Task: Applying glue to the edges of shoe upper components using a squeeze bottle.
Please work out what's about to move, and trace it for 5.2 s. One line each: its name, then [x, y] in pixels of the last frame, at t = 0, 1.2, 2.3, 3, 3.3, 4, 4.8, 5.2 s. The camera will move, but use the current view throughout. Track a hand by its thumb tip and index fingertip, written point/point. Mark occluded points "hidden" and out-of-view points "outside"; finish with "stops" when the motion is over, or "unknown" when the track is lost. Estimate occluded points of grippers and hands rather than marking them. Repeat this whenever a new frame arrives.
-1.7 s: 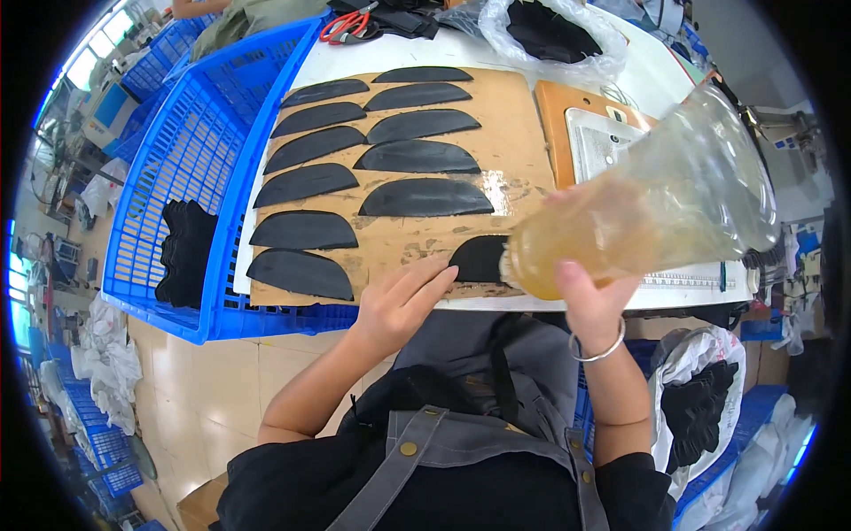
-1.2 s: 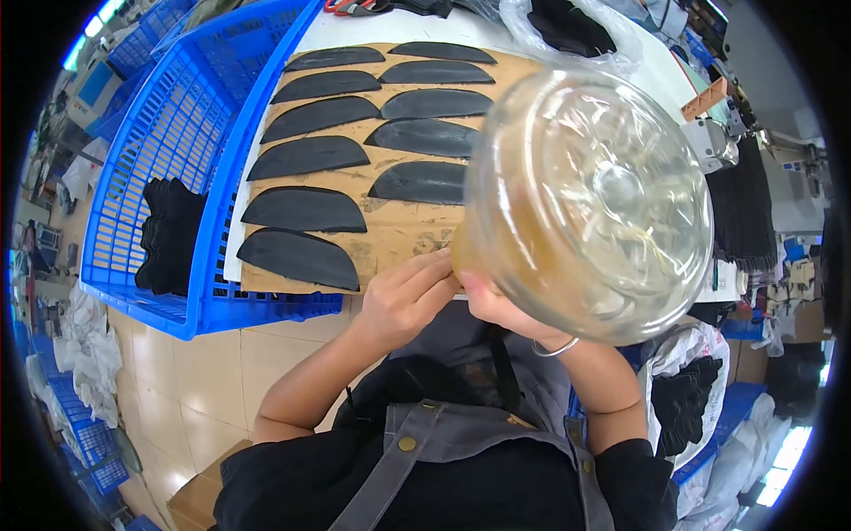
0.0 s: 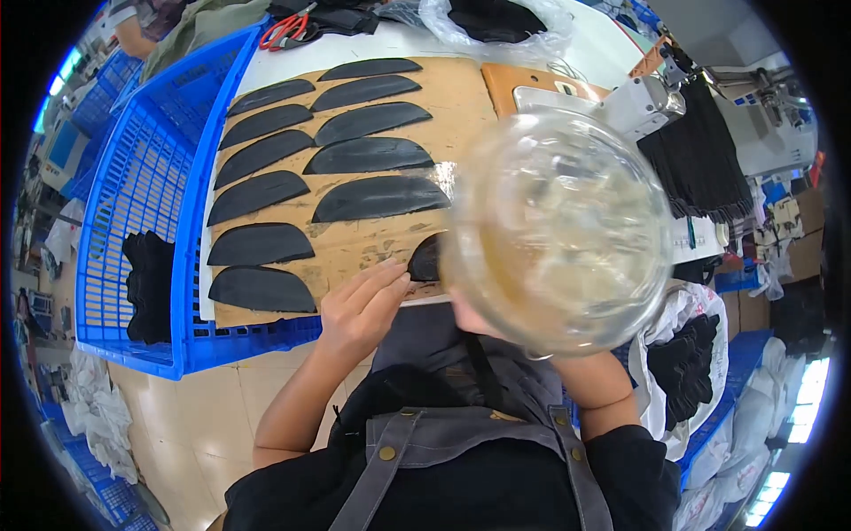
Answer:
clear squeeze bottle of yellow glue: [552, 236] [625, 254] [607, 243] [609, 248] [606, 249] [605, 246] [616, 200] [496, 167]
black half-moon shoe piece: [439, 258] [506, 251] [374, 61] [445, 87] [463, 90] [451, 93] stops
left hand: [397, 286]/[401, 280] [507, 268]/[505, 260] [412, 19]/[392, 23] [478, 89]/[467, 85] [463, 81]/[455, 68] [420, 100]/[416, 79] [408, 310]/[411, 270] [407, 308]/[401, 285]
right hand: [452, 289]/[486, 205] [657, 268]/[611, 223] [636, 263]/[584, 223] [638, 263]/[586, 227] [637, 262]/[585, 227] [635, 258]/[585, 225] [588, 249]/[588, 171] [405, 286]/[426, 209]

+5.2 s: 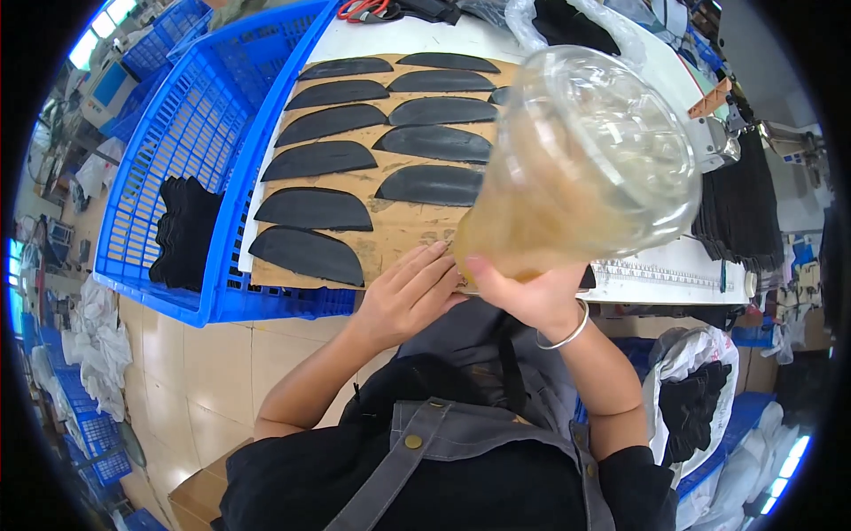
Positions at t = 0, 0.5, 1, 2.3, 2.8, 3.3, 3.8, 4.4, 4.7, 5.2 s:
clear squeeze bottle of yellow glue: [574, 173] [541, 184] [679, 217] [674, 271] [677, 278] [653, 279] [653, 276] [658, 284] stops
black half-moon shoe piece: [524, 253] [524, 253] [524, 253] [538, 258] [541, 249] [485, 173] [502, 45] [524, 134] [526, 129] [533, 119]
left hand: [455, 296]/[455, 271] [453, 291]/[457, 270] [452, 292]/[458, 265] [554, 296]/[564, 267] [548, 264]/[548, 252] [488, 168]/[474, 168] [506, 17]/[481, 17] [553, 141]/[548, 140] [553, 149]/[546, 135] [546, 145]/[543, 131]
right hand: [469, 270]/[503, 199] [460, 270]/[516, 184] [608, 257]/[660, 224] [693, 283]/[670, 245] [699, 307]/[666, 250] [662, 317]/[621, 255] [662, 314]/[620, 255] [667, 318]/[628, 261] stops

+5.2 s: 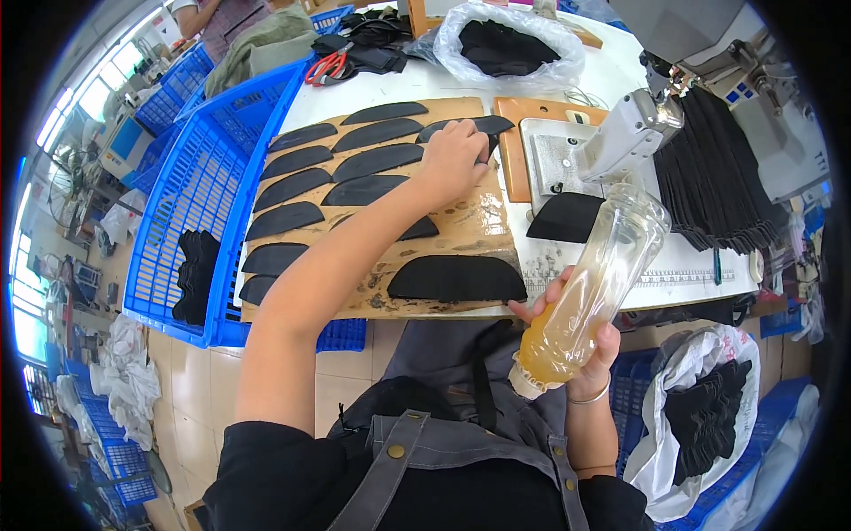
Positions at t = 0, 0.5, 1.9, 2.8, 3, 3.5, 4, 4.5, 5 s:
clear squeeze bottle of yellow glue: [593, 289] [631, 284] [524, 191] [616, 253] [681, 287] [635, 272] [632, 275] [608, 270] [580, 264]
black half-moon shoe piece: [457, 279] [457, 279] [457, 279] [457, 279] [457, 279] [478, 280] [484, 273] [434, 237] [447, 203]
left hand: [486, 171]/[479, 158] [447, 201]/[440, 183] [389, 312]/[396, 297] [384, 308]/[387, 298] [394, 305]/[382, 295] [486, 308]/[477, 284] [491, 287]/[477, 273] [430, 235]/[418, 233] [488, 181]/[473, 180]
right hand: [606, 325]/[562, 270] [636, 328]/[604, 258] [450, 264]/[487, 207] [527, 297]/[567, 250] [658, 284]/[673, 253] [653, 288]/[621, 244] [648, 301]/[611, 248] unknown

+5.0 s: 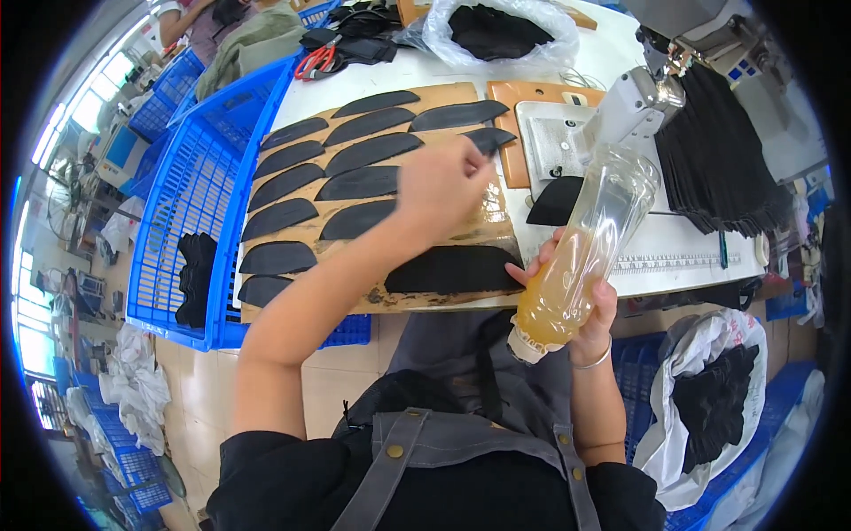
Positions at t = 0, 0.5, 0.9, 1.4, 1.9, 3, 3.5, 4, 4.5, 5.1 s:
clear squeeze bottle of yellow glue: [585, 252] [587, 252] [590, 253] [512, 194] [433, 189] [564, 248] [653, 247] [634, 248] [596, 264] [593, 257]
black half-moon shoe piece: [445, 192] [471, 179] stops
black half-moon shoe piece: [453, 269] [453, 269] [453, 269] [453, 269] [453, 269] [453, 269] [453, 269] [470, 265] [463, 246] [361, 46]
left hand: [486, 168]/[471, 167] [502, 194]/[486, 184] [476, 190]/[451, 177] [390, 302]/[391, 288] [386, 305]/[387, 291] [386, 299]/[384, 291] [472, 308]/[461, 279] [476, 279]/[463, 261] [449, 248]/[434, 242] [369, 39]/[354, 46]
right hand: [601, 283]/[553, 233] [604, 277]/[556, 231] [613, 280]/[560, 230] [416, 286]/[449, 193] [372, 291]/[380, 222] [458, 317]/[466, 260] [674, 258]/[647, 220] [655, 265]/[619, 220] [611, 313]/[558, 246] [617, 292]/[563, 243]

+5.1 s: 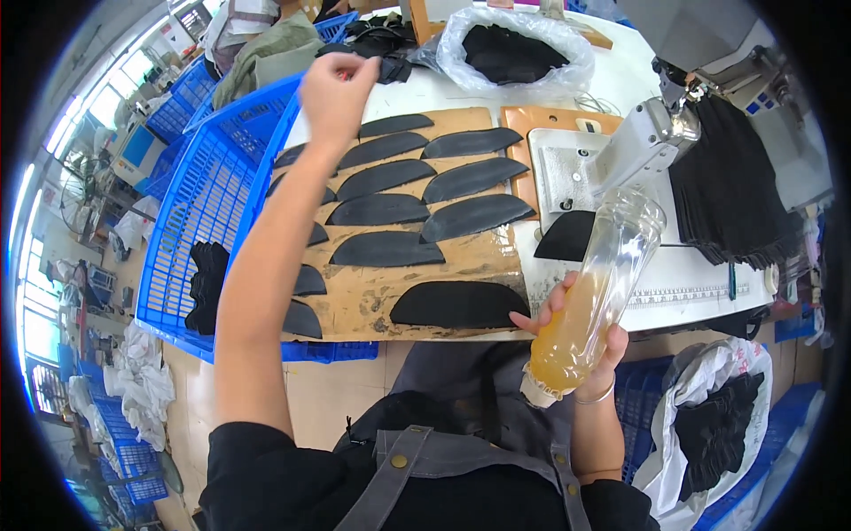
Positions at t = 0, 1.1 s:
black half-moon shoe piece: [372, 69] [476, 119]
left hand: [379, 64]/[365, 70] [463, 125]/[454, 103]

